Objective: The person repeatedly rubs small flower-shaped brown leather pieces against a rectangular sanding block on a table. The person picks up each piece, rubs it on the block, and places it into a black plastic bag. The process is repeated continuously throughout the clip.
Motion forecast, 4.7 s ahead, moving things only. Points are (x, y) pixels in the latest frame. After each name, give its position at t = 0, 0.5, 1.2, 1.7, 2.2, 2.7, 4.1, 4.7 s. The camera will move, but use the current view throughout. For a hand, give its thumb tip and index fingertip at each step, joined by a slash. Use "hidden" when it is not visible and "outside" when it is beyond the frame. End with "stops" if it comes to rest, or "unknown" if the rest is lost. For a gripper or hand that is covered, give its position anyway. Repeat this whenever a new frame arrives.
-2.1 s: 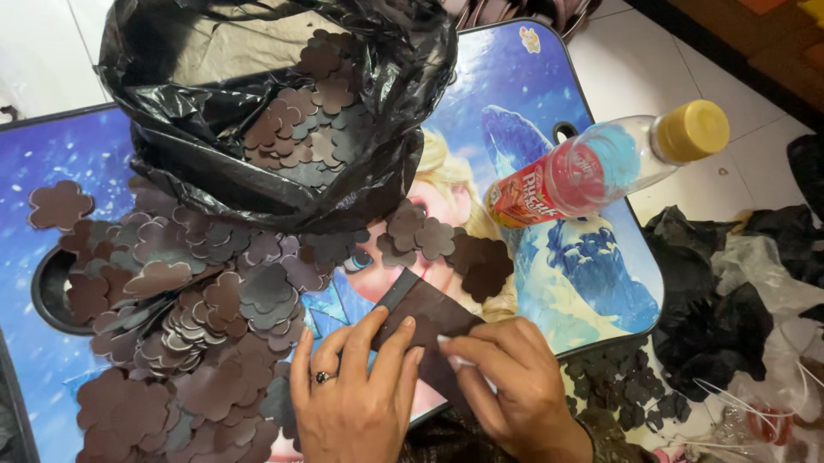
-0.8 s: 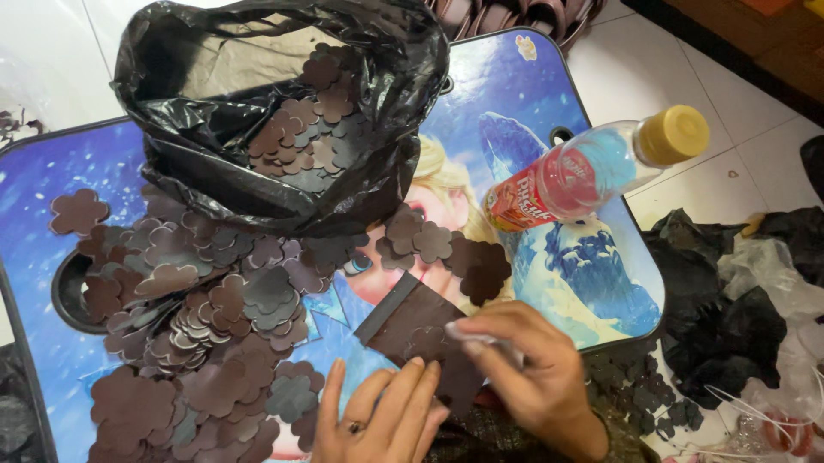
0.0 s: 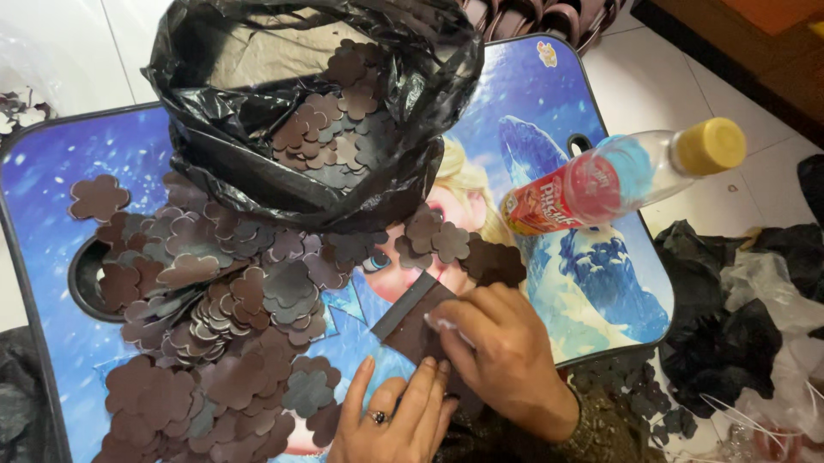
small white cloth wad: (442, 324) (404, 373) (425, 378) (427, 397) (428, 398) (406, 411) (403, 404) (413, 388)
rectangular dark brown sanding pad: (417, 324) (397, 345) (389, 363) (395, 357) (386, 355) (395, 353) (414, 351) (415, 338)
brown leather flower piece: (435, 347) (407, 372) (405, 383) (402, 371) (395, 371) (385, 375) (400, 373) (405, 363)
left hand: (441, 403)/(432, 370) (417, 428)/(408, 395) (411, 450)/(400, 414) (407, 437)/(397, 396) (397, 435)/(391, 394) (366, 387)/(368, 363) (380, 386)/(386, 359) (377, 386)/(390, 351)
right hand: (439, 334)/(437, 324) (416, 370)/(414, 358) (413, 375)/(412, 361) (416, 378)/(416, 367) (415, 382)/(416, 369) (401, 408)/(396, 391) (409, 417)/(404, 404) (405, 391)/(401, 375)

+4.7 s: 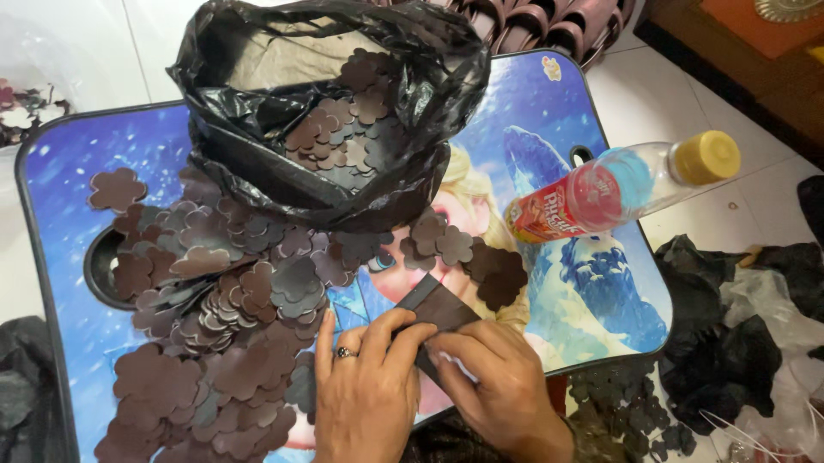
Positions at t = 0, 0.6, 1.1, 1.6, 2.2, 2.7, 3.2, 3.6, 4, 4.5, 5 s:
small white cloth wad: (447, 359) (430, 384) (437, 341) (488, 324) (494, 322) (483, 325) (481, 331) (478, 335) (476, 334) (478, 331) (477, 345)
rectangular dark brown sanding pad: (442, 318) (450, 325) (443, 325) (456, 353) (424, 393) stops
brown leather flower piece: (433, 341) (438, 341) (425, 341) (436, 343) (427, 362) (328, 453) stops
left hand: (409, 359)/(423, 324) (412, 351)/(426, 323) (434, 362)/(411, 314) (433, 369)/(437, 350) (402, 371)/(412, 352) (274, 399)/(256, 374) (272, 403)/(270, 380) (242, 408)/(236, 386) (298, 436)/(294, 408) (294, 360)/(283, 323) (348, 301)/(331, 239)
right hand: (438, 362)/(435, 345) (434, 380)/(427, 364) (448, 342)/(440, 325) (475, 326)/(473, 313) (481, 323)/(482, 311) (474, 326)/(472, 313) (471, 333)/(469, 319) (469, 337)/(467, 321) (469, 338)/(467, 324) (472, 336)/(471, 323) (465, 349)/(464, 336)

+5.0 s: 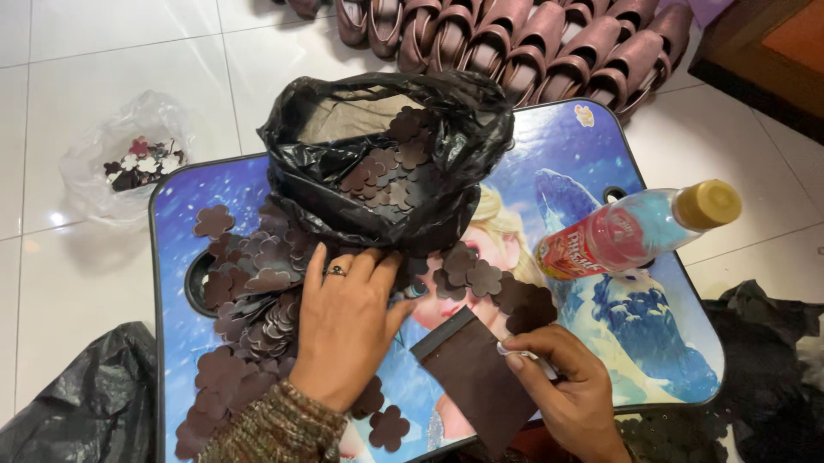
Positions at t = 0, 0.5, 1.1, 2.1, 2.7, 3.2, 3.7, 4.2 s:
small white cloth wad: (525, 356) (518, 357) (520, 359) (514, 363) (472, 361) (454, 365) (467, 370) (492, 363)
brown leather flower piece: hidden hidden (463, 389) (450, 364) (462, 360) (462, 353) (463, 353) (465, 360)
left hand: (407, 303)/(396, 249) (395, 293)/(390, 259) (447, 370)/(458, 340) (443, 357)/(441, 345) (451, 363)/(455, 344) stops
right hand: (513, 360)/(512, 347) (508, 361)/(505, 347) (507, 362)/(504, 348) (503, 366)/(501, 349) (484, 383)/(477, 361) (471, 387)/(461, 364) (481, 391)/(470, 367) (495, 359)/(493, 346)

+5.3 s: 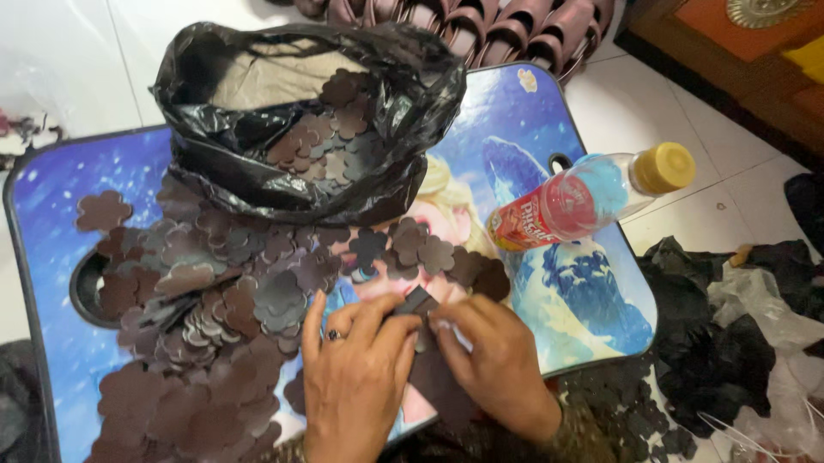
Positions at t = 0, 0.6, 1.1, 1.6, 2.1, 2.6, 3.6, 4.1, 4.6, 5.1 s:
plastic bottle with red label and yellow cap: (586, 201) (586, 201) (585, 210) (593, 269) (629, 245) (608, 242) stops
small white cloth wad: (444, 325) (668, 197) (664, 216) (716, 233) (763, 248) (622, 294) (416, 360) (447, 332) (438, 320) (457, 342)
brown leather flower piece: (424, 334) hidden hidden (426, 354) (430, 357) (434, 360) (407, 366) (421, 354) stops
left hand: (413, 337)/(414, 318) (407, 336)/(417, 313) (405, 339)/(400, 309) (416, 362)/(401, 318) (431, 364)/(422, 331) (442, 412)/(433, 383) (438, 400)/(423, 391) (445, 402)/(432, 378) (445, 398)/(434, 375) (445, 399)/(439, 365)
right hand: (443, 321)/(442, 313) (662, 218)/(680, 194) (614, 218)/(668, 173) (685, 246)/(659, 238) (724, 241)/(775, 222) (593, 320)/(603, 293) (429, 361)/(424, 349) (444, 340)/(442, 326) (447, 332)/(442, 320) (473, 365)/(457, 340)

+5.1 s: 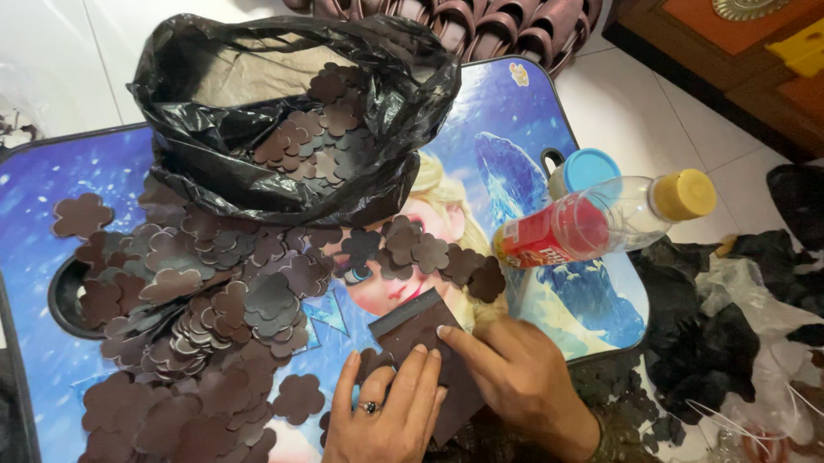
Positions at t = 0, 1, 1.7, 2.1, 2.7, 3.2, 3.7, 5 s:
small white cloth wad: (448, 330) (485, 373) (433, 334) (447, 342) (461, 325) (398, 308) (402, 303) (391, 298)
rectangular dark brown sanding pad: (435, 359) (443, 369) (408, 347) (416, 354) stops
brown leather flower piece: (372, 364) (372, 364) (372, 364) (363, 363) (397, 318) (394, 325) (395, 325) (384, 333)
left hand: (437, 388)/(430, 354) (431, 359)/(425, 324) (196, 430)/(166, 401) (358, 377)/(346, 348) (392, 358)/(391, 326) (395, 375)/(389, 337) (385, 382)/(392, 334) (382, 387)/(393, 335)
right hand: (465, 353)/(448, 329) (475, 378)/(468, 365) (433, 340)/(430, 323) (440, 347)/(435, 330) (450, 336)/(442, 316) (418, 333)/(403, 300) (424, 326)/(408, 296) (414, 322)/(393, 294)

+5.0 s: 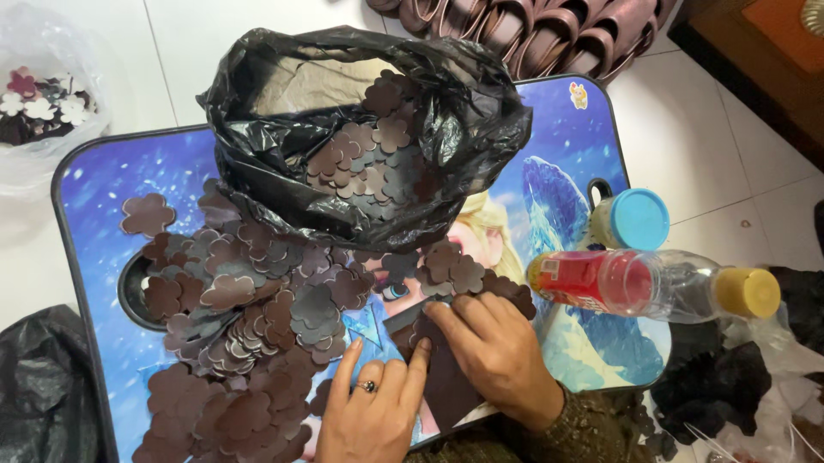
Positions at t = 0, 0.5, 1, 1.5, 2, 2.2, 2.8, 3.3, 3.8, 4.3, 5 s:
plastic bottle with red label and yellow cap: (646, 284) (646, 284) (646, 284) (646, 284) (646, 284) (646, 284) (648, 305) (640, 288) (631, 258) (638, 254) (638, 254)
small white cloth wad: (426, 309) (427, 315) (438, 364) (444, 353) (716, 355) (719, 317) hidden hidden (730, 256) (443, 341) (446, 364)
brown leather flower piece: (415, 337) (414, 336) (430, 337) (428, 335) hidden hidden hidden (415, 352) (420, 344) (429, 346) (430, 345)
left hand: (407, 386)/(422, 339) (405, 385)/(421, 340) (415, 377)/(421, 341) (413, 377)/(421, 340) (423, 355)/(420, 314) (412, 347)/(406, 312) (399, 347)/(405, 332) (393, 357)/(400, 332) (417, 366)/(413, 343) (420, 362)/(412, 337) (425, 361)/(415, 339)
right hand: (445, 333)/(429, 307) (434, 329)/(430, 313) (446, 373)/(442, 359) (448, 365)/(447, 354) (724, 368)/(772, 369) (721, 344)/(764, 322) (769, 317)/(803, 308) (768, 316)/(768, 294) (721, 268)/(753, 250) (455, 352)/(452, 334) (463, 389)/(449, 360)

